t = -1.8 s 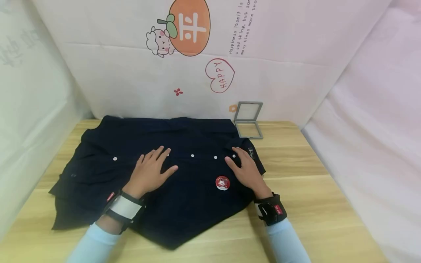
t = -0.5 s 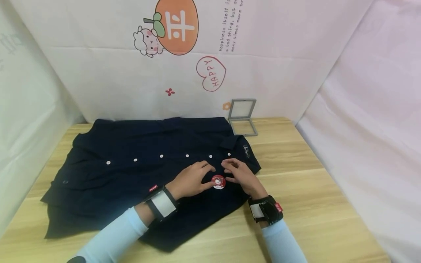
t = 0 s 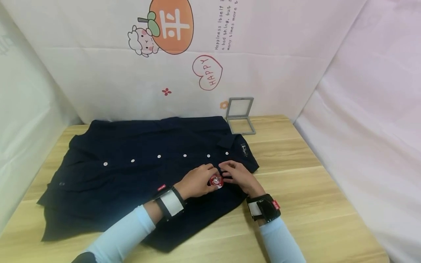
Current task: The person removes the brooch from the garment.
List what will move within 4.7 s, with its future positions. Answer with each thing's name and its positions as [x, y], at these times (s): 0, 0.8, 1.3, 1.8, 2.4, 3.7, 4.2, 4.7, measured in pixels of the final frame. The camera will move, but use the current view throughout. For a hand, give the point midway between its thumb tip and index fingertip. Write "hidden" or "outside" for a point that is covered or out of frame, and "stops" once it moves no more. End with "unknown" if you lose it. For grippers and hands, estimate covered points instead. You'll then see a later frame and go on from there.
left hand: [222, 183] [220, 182] [219, 183] [219, 184] [219, 184] [220, 180] [215, 175] [216, 175]
right hand: [224, 165] [223, 167] [222, 169] [223, 169] [224, 174] [221, 181] stops

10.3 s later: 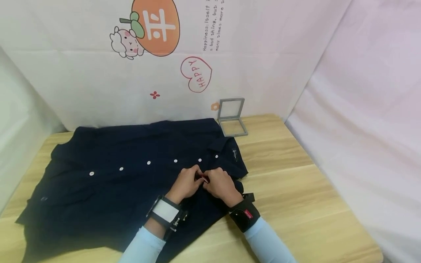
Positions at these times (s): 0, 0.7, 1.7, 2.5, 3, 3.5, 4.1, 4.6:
left hand: [208, 178] [210, 177] [208, 184] [209, 183] [207, 187] unknown
right hand: [208, 182] [214, 169] [211, 179] [209, 183] [209, 182] stops

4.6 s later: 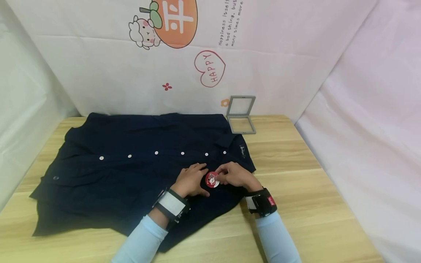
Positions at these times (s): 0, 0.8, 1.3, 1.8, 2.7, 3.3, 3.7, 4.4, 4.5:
round red and white brooch: [212, 180] [210, 166] [187, 148] [189, 148] [184, 149] [180, 144] stops
left hand: [214, 182] [212, 182] [211, 182] [204, 166] [180, 148] [178, 144] [177, 142] [181, 141] [181, 141]
right hand: [219, 177] [218, 162] [196, 144] [198, 144] [192, 144] [190, 139] [190, 138] [183, 143] [184, 143]

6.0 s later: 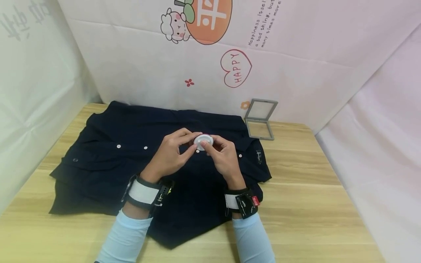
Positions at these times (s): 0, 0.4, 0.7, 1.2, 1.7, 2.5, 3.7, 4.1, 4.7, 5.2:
round red and white brooch: [204, 142] [203, 142] [204, 142] [202, 142] [196, 148] [196, 151] [209, 154] [227, 149] [255, 140] [261, 132]
left hand: [204, 141] [204, 141] [204, 141] [203, 145] [196, 151] [194, 153] [206, 159] [224, 166] [246, 166] [258, 166]
right hand: [206, 141] [206, 141] [206, 142] [205, 145] [198, 149] [207, 149] [217, 149] [235, 146] [261, 139] [269, 133]

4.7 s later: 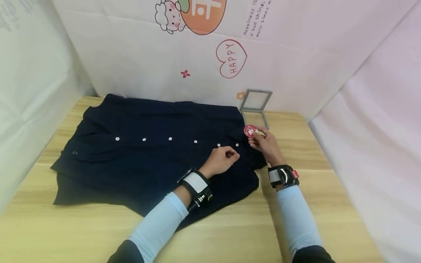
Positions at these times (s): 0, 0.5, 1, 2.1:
round red and white brooch: [251, 131] [257, 123] [255, 120] hidden
left hand: [243, 156] [255, 155] [255, 158] unknown
right hand: [257, 130] [265, 123] [263, 121] unknown

